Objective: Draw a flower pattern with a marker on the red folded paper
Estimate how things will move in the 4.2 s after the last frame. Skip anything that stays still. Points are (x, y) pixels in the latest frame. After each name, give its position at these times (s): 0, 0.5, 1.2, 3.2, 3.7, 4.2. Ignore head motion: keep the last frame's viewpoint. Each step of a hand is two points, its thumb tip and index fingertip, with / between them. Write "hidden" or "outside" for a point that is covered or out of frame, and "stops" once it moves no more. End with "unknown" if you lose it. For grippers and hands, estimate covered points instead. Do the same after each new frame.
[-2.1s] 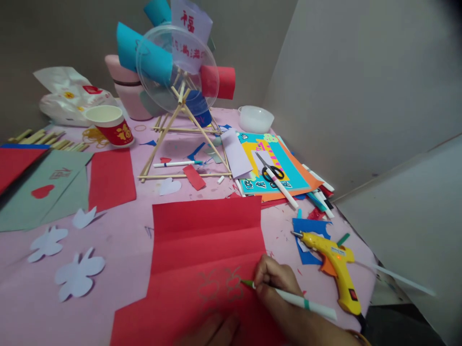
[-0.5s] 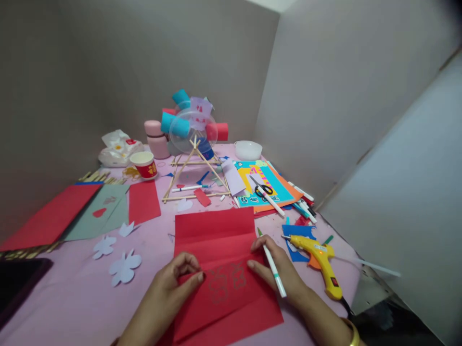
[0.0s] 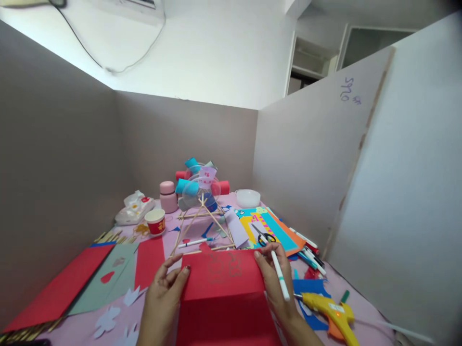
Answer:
white marker with green tip: (279, 273) (278, 288) (280, 292) (294, 303) (368, 339) outside
red folded paper with drawing: (222, 279) (223, 285) (225, 288) (224, 301) outside outside
left hand: (192, 263)/(182, 254) (189, 272)/(180, 262) (190, 277)/(181, 270) (194, 289)/(190, 290) unknown
right hand: (257, 251)/(264, 256) (257, 260)/(264, 265) (260, 263)/(266, 268) (265, 277)/(273, 285) (336, 338)/(331, 338) outside

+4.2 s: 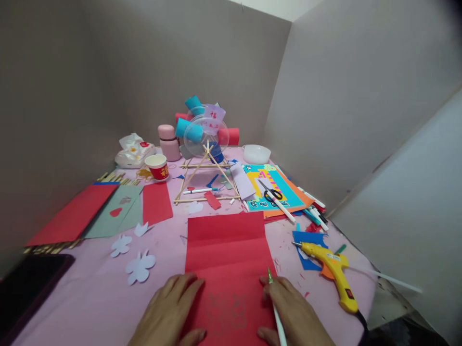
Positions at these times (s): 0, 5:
red folded paper with drawing: (227, 312) (86, 209)

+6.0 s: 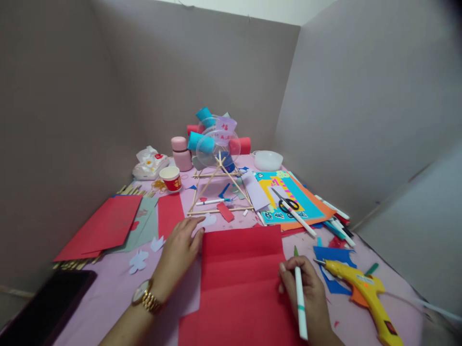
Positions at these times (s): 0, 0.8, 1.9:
white marker with green tip: (300, 296) (297, 262) (323, 259)
large creased red paper sheet: (243, 288) (244, 285) (270, 270)
left hand: (203, 229)/(206, 220) (202, 246)/(203, 249) (191, 296)/(199, 299)
right hand: (278, 267)/(286, 273) (283, 253)/(292, 246) (302, 248)/(315, 247)

